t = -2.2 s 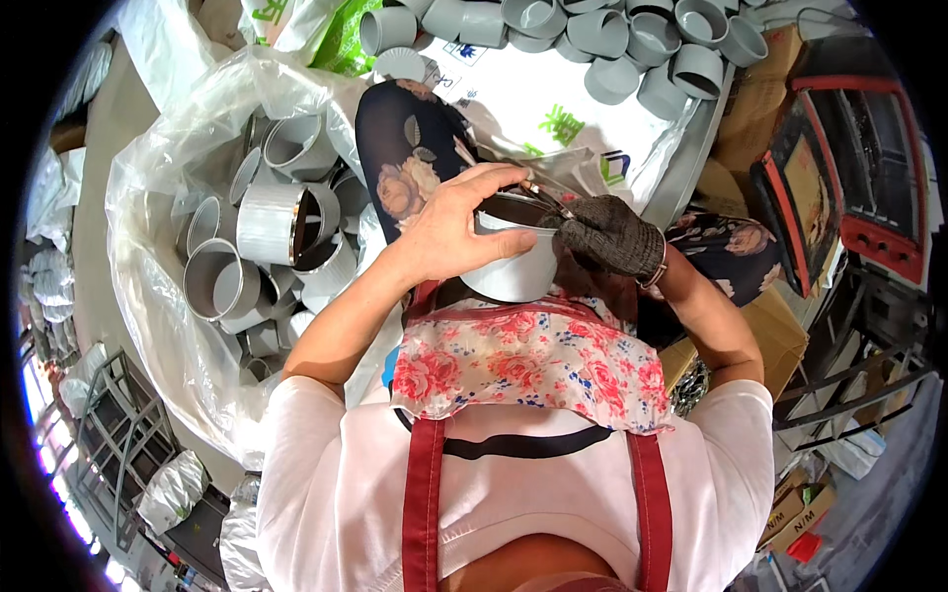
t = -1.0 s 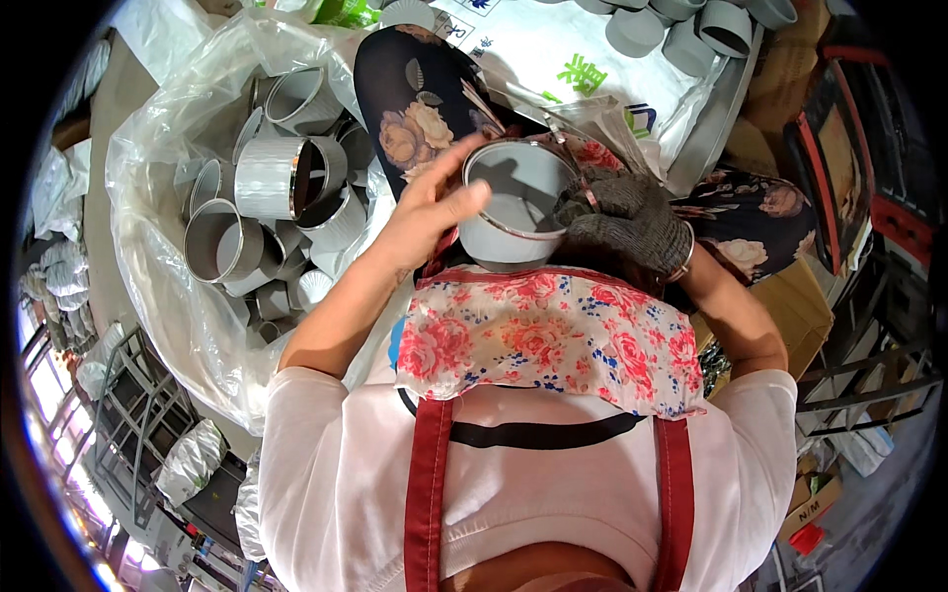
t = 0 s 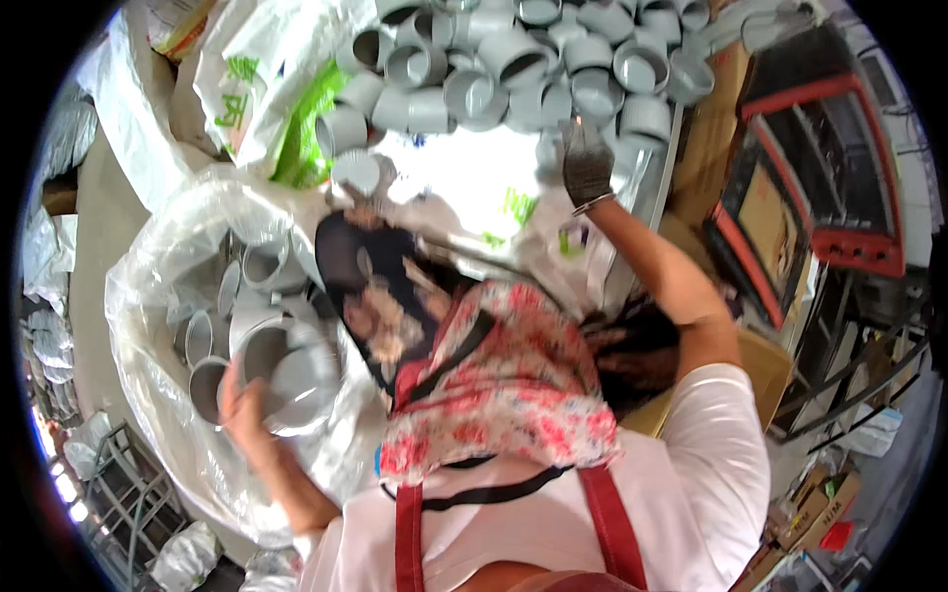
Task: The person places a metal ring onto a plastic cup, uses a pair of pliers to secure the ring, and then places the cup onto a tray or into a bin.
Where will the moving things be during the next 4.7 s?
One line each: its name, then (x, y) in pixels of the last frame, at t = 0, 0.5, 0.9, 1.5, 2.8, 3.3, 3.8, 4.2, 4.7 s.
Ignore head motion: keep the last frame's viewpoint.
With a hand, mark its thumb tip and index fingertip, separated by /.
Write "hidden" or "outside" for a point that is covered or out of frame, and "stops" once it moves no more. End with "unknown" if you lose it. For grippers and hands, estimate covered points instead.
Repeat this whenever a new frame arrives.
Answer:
gray ribbed plastic cup: (289, 377) (301, 361) (310, 350) (310, 350) (310, 350) (310, 350) hidden hidden hidden
gray ribbed plastic cup: (560, 154) (518, 146) (456, 358) (453, 381) (200, 397) hidden hidden hidden hidden
large clear plastic bag of cups: (244, 348) (244, 348) (244, 348) (244, 348) (244, 348) (255, 368) (197, 371) (205, 351) (205, 351)
shiny metal ring: (489, 313) (477, 299) (466, 286) (444, 359) (194, 400) hidden hidden hidden hidden
left hand: (253, 384)/(239, 351) (223, 327)/(209, 316) (394, 358)/(379, 302) (427, 375)/(425, 361) (197, 444)/(168, 457) (237, 502)/(239, 501) (154, 471)/(151, 472) (152, 476)/(164, 479) (174, 494)/(151, 505)
right hand: (562, 143)/(561, 131) (537, 150)/(539, 141) (496, 349)/(478, 325) (500, 364)/(482, 354) (304, 214)/(301, 179) (292, 226)/(297, 200) (174, 151)/(172, 123) (200, 129)/(211, 115) (389, 53)/(397, 59)

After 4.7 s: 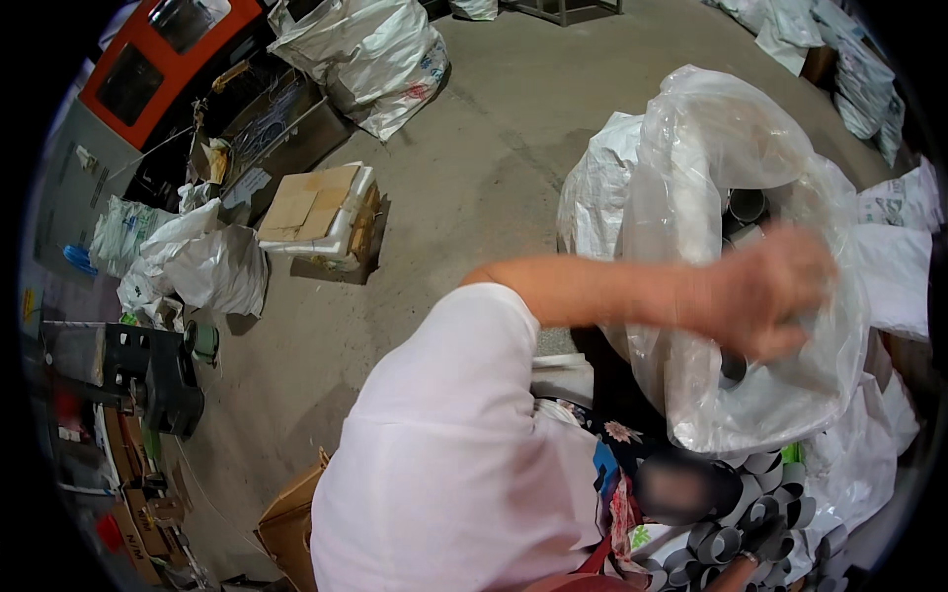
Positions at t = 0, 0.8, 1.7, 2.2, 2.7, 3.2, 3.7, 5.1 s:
left hand: (795, 340)/(817, 303) (656, 499)/(652, 489) (660, 500)/(657, 489) (692, 532)/(676, 526) (764, 514)/(766, 505) (761, 501)/(762, 498) (773, 519)/(774, 516) (769, 589)/(777, 576)
right hand: (780, 517)/(773, 518) (734, 515)/(726, 517) (717, 520)/(708, 522) (680, 569)/(671, 569) (700, 580)/(705, 580) (717, 520)/(721, 520) outside outside

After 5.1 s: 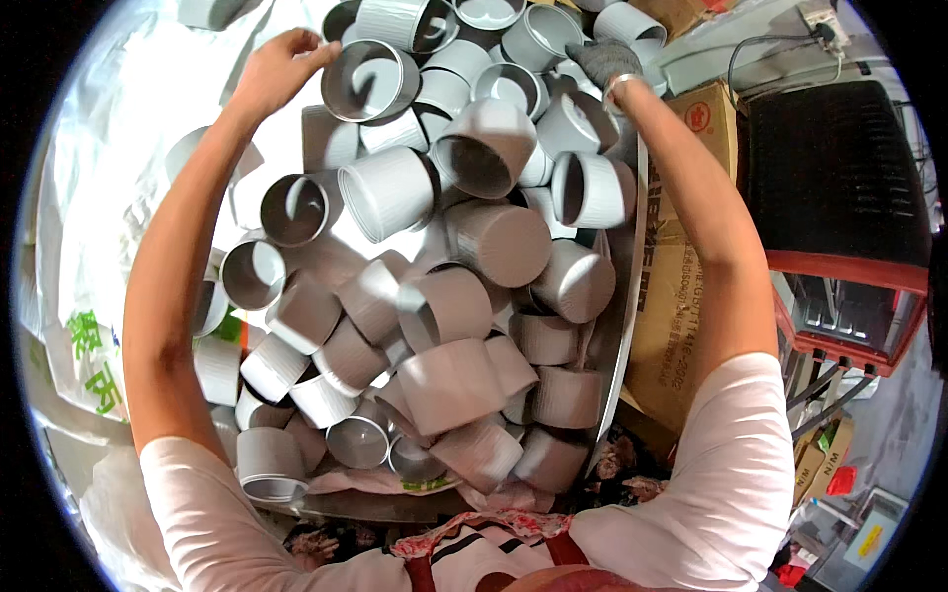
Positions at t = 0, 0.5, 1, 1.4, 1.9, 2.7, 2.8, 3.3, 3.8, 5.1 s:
gray ribbed plastic cup: hidden hidden hidden hidden hidden (306, 428) (296, 427) (328, 417) (340, 420) (358, 423)
bunch of shiny metal rings: hidden hidden hidden hidden hidden hidden hidden hidden (811, 232) (742, 382)
left hand: (337, 50)/(314, 50) (380, 150)/(382, 136) (343, 341)/(336, 321) (330, 464)/(314, 425) (340, 428)/(329, 394) (301, 472)/(286, 456) (301, 465)/(289, 453) (327, 453)/(314, 439) (337, 454)/(321, 438) (347, 458)/(327, 432)
right hand: (560, 47)/(577, 52) (494, 86)/(493, 90) (454, 297)/(461, 245) (470, 511)/(459, 475) outside/(600, 586) (821, 263)/(824, 255) (813, 243)/(813, 241) (806, 229)/(802, 214) (825, 245)/(829, 228) (712, 461)/(716, 456)

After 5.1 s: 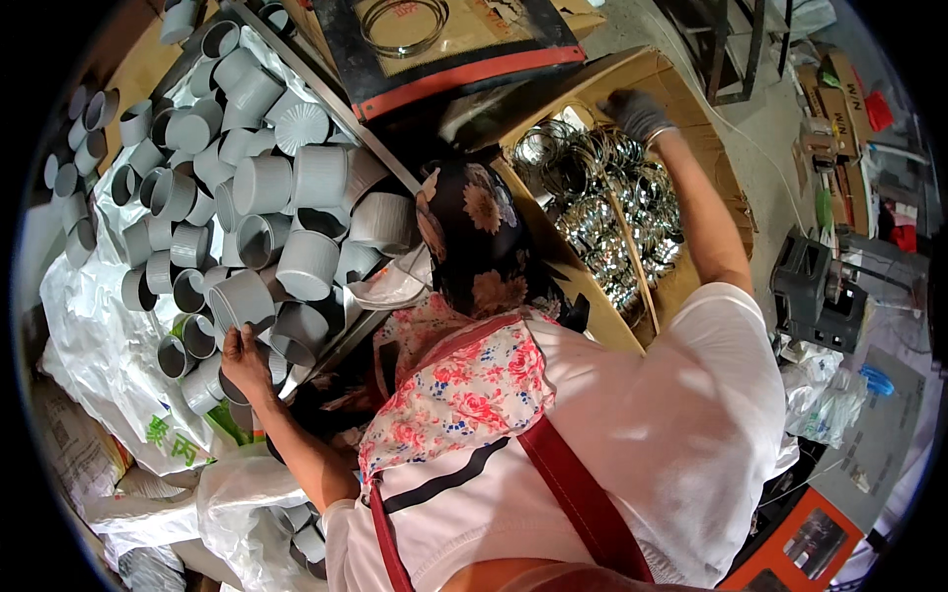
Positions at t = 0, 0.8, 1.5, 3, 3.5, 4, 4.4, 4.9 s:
gray ribbed plastic cup: (241, 303) (246, 322) (248, 315) (238, 308) (308, 371) (396, 449) (399, 439) (403, 445)
bunch of shiny metal rings: (404, 22) (404, 22) (404, 22) (403, 23) (289, 230) (351, 446) stops
bunch of shiny metal rings: hidden (586, 148) outside hidden hidden hidden hidden hidden
left hand: (246, 327)/(238, 325) (252, 340)/(244, 338) (250, 339)/(246, 340) (244, 335)/(237, 333) (283, 398)/(284, 390) (363, 438)/(332, 420) (364, 437)/(355, 424) (360, 437)/(364, 431)
right hand: (597, 102)/(610, 97) (605, 141)/(604, 138) outside (397, 34)/(416, 10) (314, 168)/(320, 151) (387, 429)/(372, 417) (392, 426)/(379, 411) (391, 434)/(377, 426)

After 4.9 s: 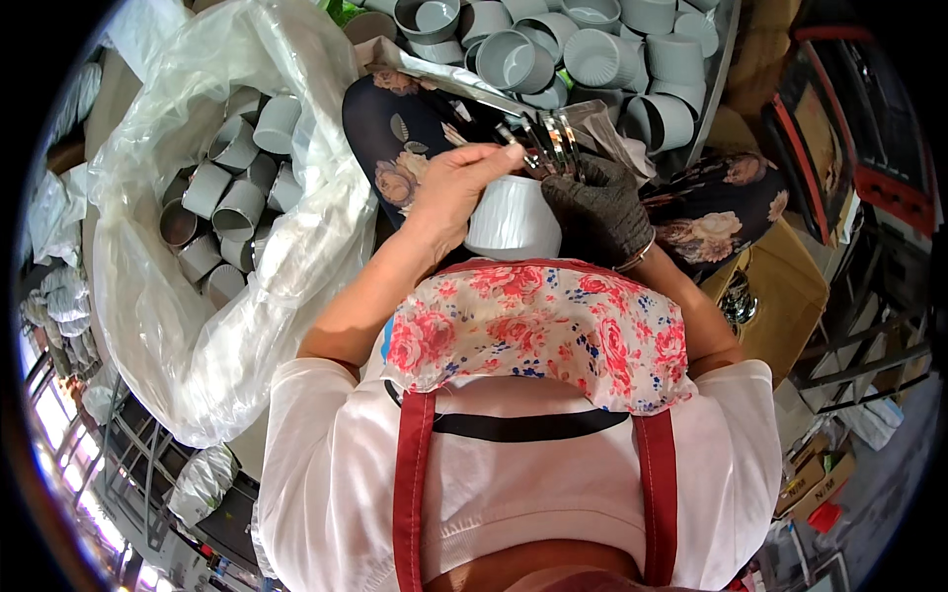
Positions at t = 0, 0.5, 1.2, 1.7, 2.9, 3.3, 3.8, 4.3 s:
gray ribbed plastic cup: (512, 216) (510, 220) (509, 214) (506, 258) (270, 171) stops
gray ribbed plastic cup: hidden hidden hidden hidden (548, 141) (518, 223) (508, 227) (511, 213)
bunch of shiny metal rings: (548, 145) (550, 143) (557, 154) (540, 178) (609, 59) (549, 149) (566, 149) (588, 151)
left hand: (518, 155)/(519, 159) (517, 180)/(516, 173) (471, 178)/(490, 168) (495, 187)/(489, 198) (487, 104)/(485, 58) (524, 189)/(514, 159) (485, 198)/(490, 186) (474, 186)/(496, 174)
right hand: (551, 192)/(545, 173) (544, 178)/(544, 164) (562, 208)/(558, 173) (558, 216)/(537, 189) (602, 95)/(591, 97) (561, 189)/(559, 187) (553, 196)/(538, 171) (565, 204)/(559, 183)

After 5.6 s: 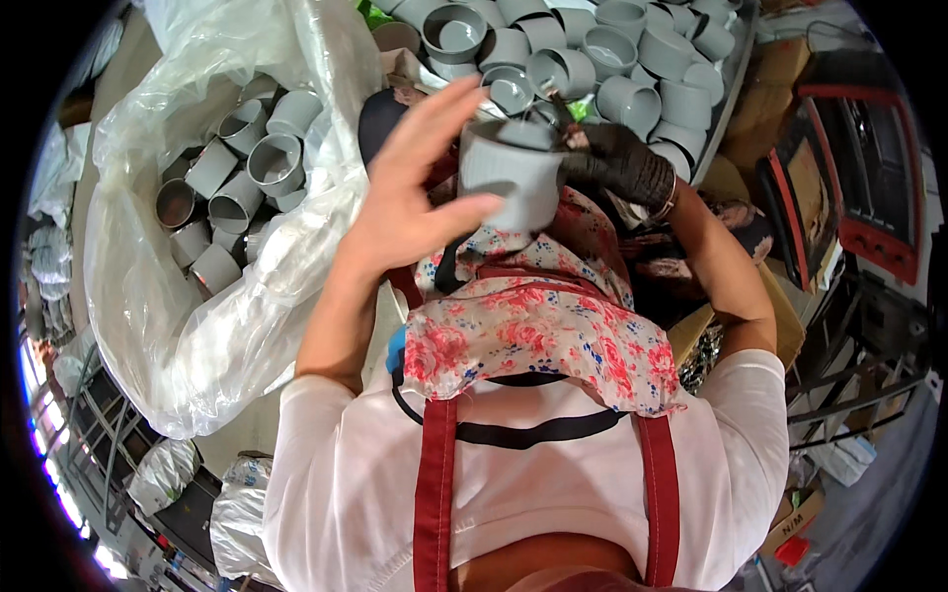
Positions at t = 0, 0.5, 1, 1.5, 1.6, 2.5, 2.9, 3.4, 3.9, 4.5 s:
gray ribbed plastic cup: (511, 175) (500, 249) (509, 229) (515, 271) (512, 277) (234, 151) stops
gray ribbed plastic cup: hidden hidden hidden hidden hidden (528, 134) (512, 245) (505, 243) (520, 252) (328, 206)
bunch of shiny metal rings: (554, 115) (550, 185) (562, 197) (546, 196) (533, 207) (556, 101) (537, 185) (533, 193) (563, 198) (561, 76)
left hand: (476, 192)/(468, 111) (488, 246)/(493, 229) (483, 222)/(490, 195) (501, 229)/(502, 228) (503, 238)/(497, 239) (437, 177)/(436, 135) (517, 239)/(520, 212) (486, 234)/(491, 220) (490, 210)/(508, 198) (276, 218)/(260, 195)
right hand: (565, 165)/(561, 154) (540, 239)/(530, 221) (558, 246)/(552, 228) (547, 246)/(541, 227) (540, 248)/(532, 231) (570, 136)/(562, 128) (563, 226)/(546, 212) (554, 233)/(540, 222) (551, 236)/(540, 210) (556, 101)/(552, 94)

